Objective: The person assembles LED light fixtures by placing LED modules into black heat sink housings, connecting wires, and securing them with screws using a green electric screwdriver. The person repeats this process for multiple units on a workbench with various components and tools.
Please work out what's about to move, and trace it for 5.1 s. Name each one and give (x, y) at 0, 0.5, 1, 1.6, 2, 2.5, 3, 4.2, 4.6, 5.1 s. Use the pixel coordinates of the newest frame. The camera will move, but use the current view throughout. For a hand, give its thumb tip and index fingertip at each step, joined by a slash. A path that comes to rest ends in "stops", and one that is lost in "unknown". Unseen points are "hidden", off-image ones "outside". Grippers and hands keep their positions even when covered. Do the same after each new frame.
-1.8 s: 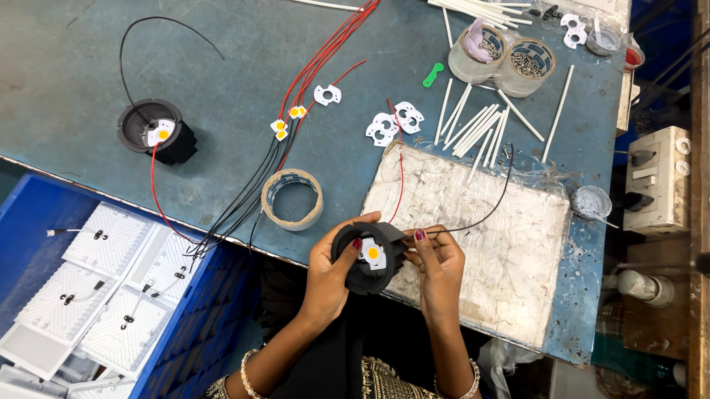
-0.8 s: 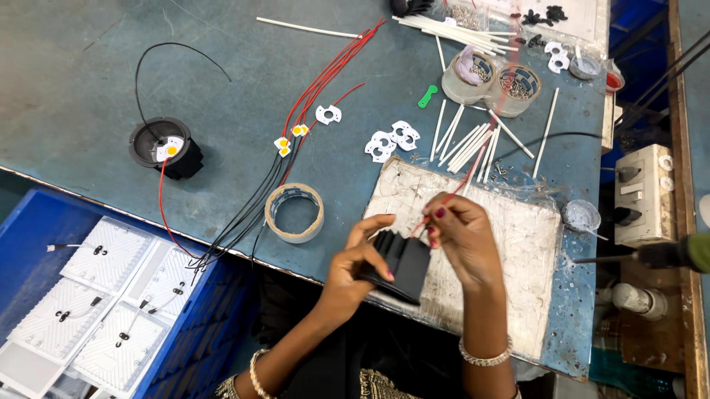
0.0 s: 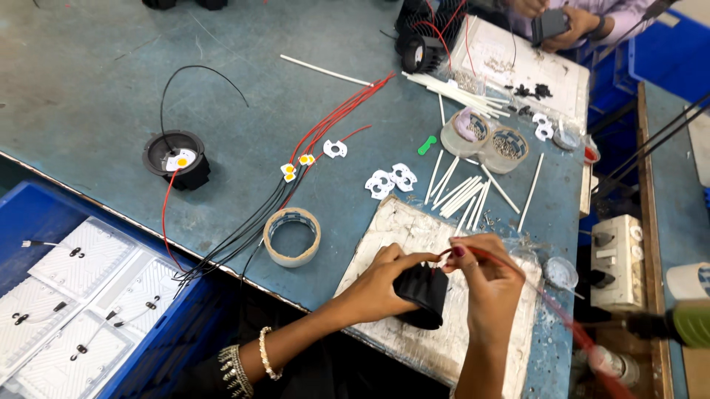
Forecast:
black housing with wired LED: (420, 295) (394, 171) (414, 99) (421, 97) stops
black heat sink housing: hidden hidden outside outside outside outside outside hidden (394, 270) (430, 288)
black heat sink housing: hidden outside outside outside outside outside outside (300, 115) (296, 109) (296, 109)
left hand: (417, 303)/(431, 256) (393, 156)/(396, 148) (427, 87)/(407, 99) (376, 38)/(359, 48) outside outside outside (294, 142)/(303, 92) (357, 220)/(359, 173) (295, 167)/(288, 154)
right hand: (456, 250)/(453, 244) (429, 235)/(429, 217) (395, 230)/(393, 225) (390, 242)/(387, 238) (381, 218)/(381, 219) unknown

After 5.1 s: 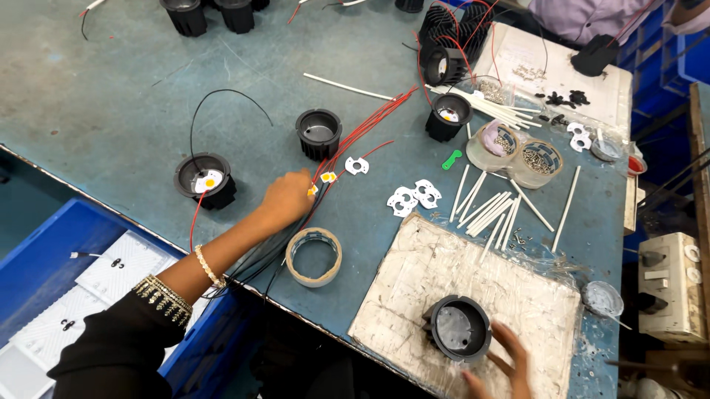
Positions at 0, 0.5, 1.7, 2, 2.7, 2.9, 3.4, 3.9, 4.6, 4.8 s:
LED chip with red and black wires: (311, 191) (285, 152) outside outside outside outside outside outside outside outside
small paste applicator stick: (620, 323) (620, 323) (620, 323) (620, 323) (620, 289) (624, 292) (626, 299) (602, 306) (618, 304) (619, 303)
left hand: (310, 196)/(303, 183) (283, 154)/(281, 149) outside outside outside outside outside outside outside outside
right hand: (470, 370)/(506, 332) (429, 392)/(429, 372) (664, 395)/(660, 383) (620, 312)/(626, 297) (635, 283)/(631, 281) (637, 284)/(635, 282) (651, 294)/(653, 292) (629, 303)/(629, 303) (633, 304)/(631, 303) (636, 304)/(633, 302)

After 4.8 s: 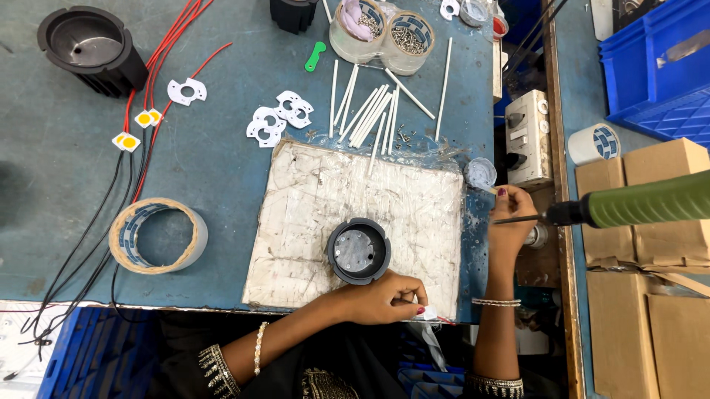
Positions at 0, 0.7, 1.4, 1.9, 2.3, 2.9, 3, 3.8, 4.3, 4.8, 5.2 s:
LED chip with red and black wires: (429, 313) (430, 285) (425, 279) (421, 281) (422, 282) (424, 283) (425, 288) (401, 280) (362, 235) (358, 239) (358, 243)
small paste applicator stick: (489, 188) (486, 225) (432, 287) (426, 289) (430, 300) (496, 180) (492, 180) (502, 183) stops
white plastic LED holder: (266, 123) (266, 123) (266, 123) (266, 123) (266, 123) (266, 123) (266, 123) (266, 123) (266, 123) (266, 123) (279, 114)
left hand: (420, 314)/(418, 310) (416, 288)/(415, 288) (414, 281)/(410, 280) (413, 278)/(411, 280) (412, 279)/(411, 281) (413, 282)/(410, 285) (415, 286)/(412, 288) (380, 283)/(381, 276) (344, 230)/(334, 221) (278, 150)/(259, 125) (272, 134)/(278, 110)
right hand: (502, 190)/(499, 188) (503, 235)/(499, 231) (432, 306)/(437, 303) (427, 312)/(431, 307) (440, 319)/(443, 319) (513, 186)/(514, 182) (504, 185)/(505, 179) (428, 307)/(413, 270) (396, 264)/(366, 236) (392, 261)/(362, 239) (392, 264)/(367, 241)

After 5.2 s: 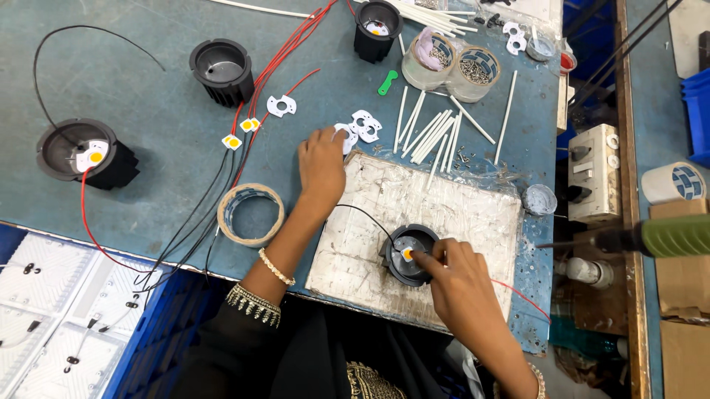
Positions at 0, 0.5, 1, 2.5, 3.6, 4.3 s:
white plastic LED holder: (345, 135) (422, 227) (423, 261) (416, 260) stops
left hand: (334, 152)/(342, 132) (401, 240)/(415, 207) (397, 262)/(433, 243) (406, 248)/(404, 244) stops
right hand: (440, 277)/(417, 253) (426, 327)/(413, 311) (435, 294)/(421, 290) (443, 282)/(430, 279) (443, 282)/(430, 278) (378, 275)/(428, 236)

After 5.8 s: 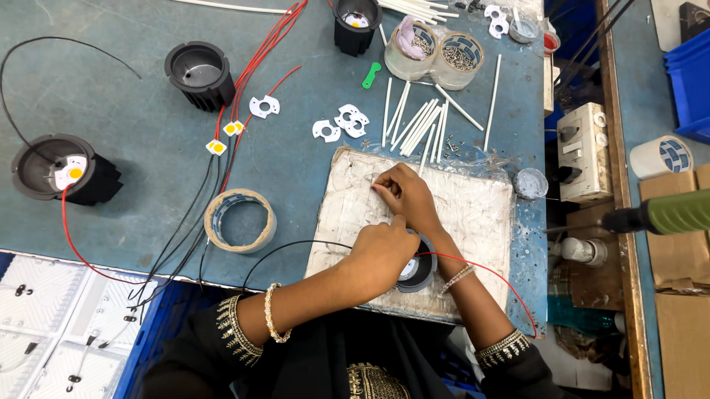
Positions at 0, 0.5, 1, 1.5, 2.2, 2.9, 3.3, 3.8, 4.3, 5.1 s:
green electric screwdriver: (669, 213) (669, 213) (669, 213) (669, 213) (669, 213) (669, 213) (673, 240) (535, 238) (547, 251) (546, 245)
right hand: (374, 190)/(378, 183) (441, 206)/(439, 200) (527, 237)/(529, 233) (541, 255)/(546, 251) (512, 221)/(522, 223) outside/(703, 169) outside outside/(571, 239) outside/(560, 249) outside/(572, 243)

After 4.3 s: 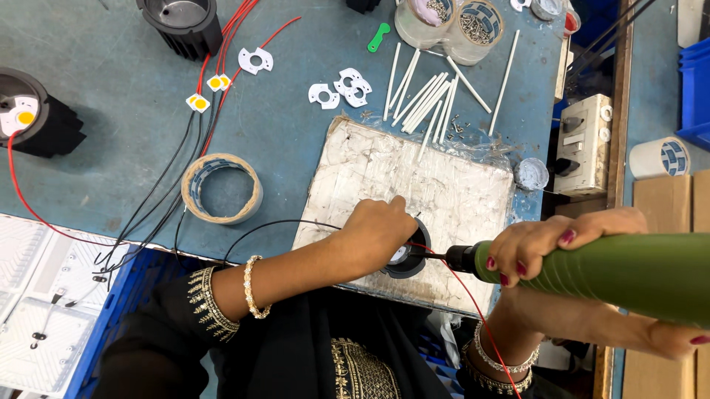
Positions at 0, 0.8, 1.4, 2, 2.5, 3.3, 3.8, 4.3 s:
green electric screwdriver: (593, 269) (596, 264) (591, 263) (588, 263) (584, 266) (590, 270) (660, 338) (661, 338)
left hand: (393, 241)/(398, 234) (391, 245)/(401, 234) (387, 247)/(398, 233) (390, 246)/(397, 234) (390, 247)/(399, 235) (391, 245)/(400, 234) (386, 167)/(385, 160) (363, 147)/(361, 148)
right hand: outside/(567, 252) outside/(583, 248) outside/(570, 242) (702, 343)/(562, 246) (676, 348)/(544, 246) (669, 338)/(541, 248) outside/(653, 285) outside/(643, 271)

